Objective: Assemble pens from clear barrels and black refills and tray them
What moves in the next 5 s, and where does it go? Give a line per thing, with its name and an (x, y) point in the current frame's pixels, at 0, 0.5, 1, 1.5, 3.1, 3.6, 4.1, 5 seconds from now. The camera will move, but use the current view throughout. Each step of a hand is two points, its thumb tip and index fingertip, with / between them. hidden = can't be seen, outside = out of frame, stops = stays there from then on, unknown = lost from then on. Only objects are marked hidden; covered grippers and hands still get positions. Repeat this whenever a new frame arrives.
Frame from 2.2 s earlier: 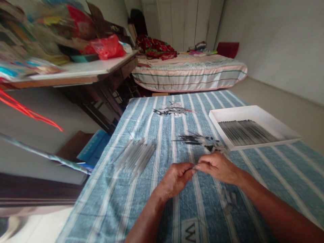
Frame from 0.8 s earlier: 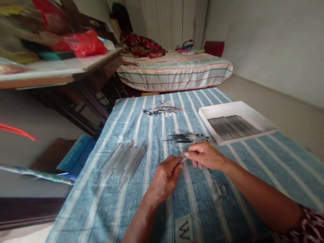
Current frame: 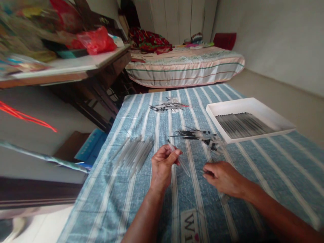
clear pen barrel: (179, 159) (180, 159) (179, 158) (179, 157) (247, 124) hidden hidden hidden
left hand: (179, 151)/(176, 152) (179, 150)/(176, 151) (179, 150)/(176, 152) (182, 149)/(179, 152) (144, 148)/(140, 147) (151, 151)/(148, 150) (153, 151)/(153, 154) (172, 153)/(177, 149)
right hand: (205, 174)/(209, 181) (194, 178)/(200, 186) (191, 170)/(194, 178) (187, 167)/(189, 175) (245, 123)/(248, 128) (230, 128)/(233, 134) (196, 141)/(197, 144) (196, 144)/(195, 144)

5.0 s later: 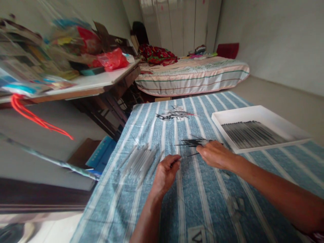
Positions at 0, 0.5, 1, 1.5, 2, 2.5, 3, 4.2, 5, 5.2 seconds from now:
clear pen barrel: (175, 163) (178, 166) (178, 163) (183, 166) (187, 167) (187, 169) (190, 170) stops
small black pen plug: hidden hidden hidden hidden (194, 160) (193, 162) (198, 167) hidden hidden hidden
left hand: (179, 162)/(184, 158) (184, 166)/(189, 162) (185, 162)/(186, 157) (190, 165)/(191, 159) (193, 167)/(194, 163) (193, 167)/(194, 164) (196, 172)/(199, 170) (198, 175)/(200, 175) stops
right hand: (203, 153)/(202, 153) (205, 154)/(201, 155) (208, 150)/(206, 152) (205, 157)/(206, 162) (196, 159)/(195, 158) (195, 161)/(193, 161) (200, 168)/(201, 171) (196, 169)/(203, 176) (197, 169)/(205, 176) (196, 166)/(205, 174)

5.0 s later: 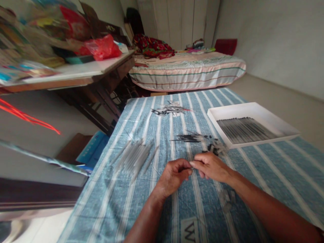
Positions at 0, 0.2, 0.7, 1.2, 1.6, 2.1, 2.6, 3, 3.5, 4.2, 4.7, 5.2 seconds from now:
clear pen barrel: (186, 168) (185, 167) (183, 164) (170, 157) (175, 160) (178, 162) (178, 160) (181, 157) (245, 119) (250, 125) hidden hidden
small black pen plug: hidden hidden (191, 157) (169, 141) (162, 144) (164, 145) (162, 146) (169, 145) (234, 107) hidden hidden hidden
left hand: (194, 172)/(194, 171) (193, 170)/(193, 170) (188, 166)/(186, 172) (175, 153)/(173, 157) (174, 152)/(173, 155) (177, 153)/(175, 156) (177, 153)/(175, 156) (185, 153)/(185, 157) (151, 148)/(143, 147) (153, 151)/(149, 152) (149, 152)/(148, 154) (166, 152)/(164, 149)
right hand: (191, 164)/(199, 171) (190, 162)/(199, 169) (194, 152)/(202, 161) (216, 163)/(218, 162) (211, 177)/(213, 178) (193, 180)/(196, 182) (189, 172)/(193, 179) (188, 167)/(188, 171) (250, 123)/(249, 126) (250, 129)/(251, 131) (250, 127)/(254, 132) (210, 151)/(211, 155)

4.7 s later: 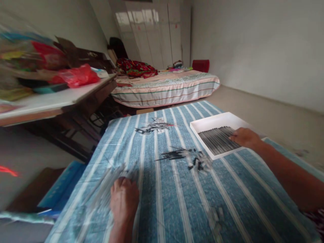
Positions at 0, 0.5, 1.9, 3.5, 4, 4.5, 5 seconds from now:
clear pen barrel: hidden (148, 179) (152, 186) (161, 187) (165, 191) (169, 194) (167, 192)
small black pen plug: hidden hidden hidden hidden hidden (181, 186) (189, 182)
left hand: (132, 181)/(132, 184) (150, 178)/(149, 175) (160, 183)/(163, 174) (166, 186)/(171, 175) (170, 189)/(175, 179) (173, 193)/(179, 184) (173, 190)/(177, 187)
right hand: (229, 137)/(234, 141) (196, 168)/(198, 172) (181, 164)/(180, 165) (192, 171)/(194, 174) (184, 177)/(182, 180) (181, 183)/(184, 186) (199, 179)/(197, 181)

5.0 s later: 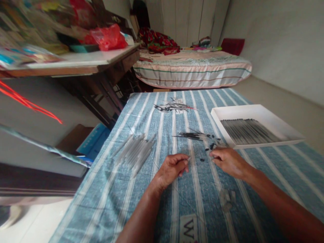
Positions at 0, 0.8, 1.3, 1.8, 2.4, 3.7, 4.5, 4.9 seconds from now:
clear pen barrel: (183, 163) (186, 164) (187, 165) (187, 165) (187, 167) (188, 169) stops
small black pen plug: (202, 160) (198, 157) (196, 158) (196, 160) (196, 164) (196, 165) hidden hidden
left hand: (190, 162)/(192, 161) (191, 164)/(195, 162) (192, 165)/(197, 163) (192, 166)/(197, 164) (193, 169)/(196, 174) (193, 171)/(197, 177) (194, 171)/(195, 180) (198, 173)/(200, 176)
right hand: (214, 160)/(210, 162) (200, 158)/(197, 157) (199, 161)/(199, 157) (197, 161)/(198, 159) (198, 167)/(197, 164) (196, 166)/(200, 173) (196, 166)/(202, 173) (196, 165)/(204, 175)

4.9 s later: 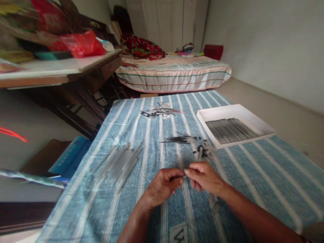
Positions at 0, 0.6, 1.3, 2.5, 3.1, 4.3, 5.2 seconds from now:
clear pen barrel: (178, 177) (181, 176) (167, 170) (161, 171) (161, 170) (227, 123) (237, 125)
small black pen plug: hidden hidden (168, 154) (146, 153) (149, 153) (218, 108) hidden
left hand: (185, 180)/(188, 182) (186, 179)/(185, 182) (171, 160)/(170, 161) (155, 157)/(153, 158) (157, 157)/(154, 160) (142, 154)/(137, 154) unknown
right hand: (184, 171)/(193, 181) (188, 166)/(195, 177) (204, 160)/(200, 160) (176, 194)/(176, 191) (170, 187)/(172, 188) (230, 128)/(228, 131) (237, 128)/(239, 130)

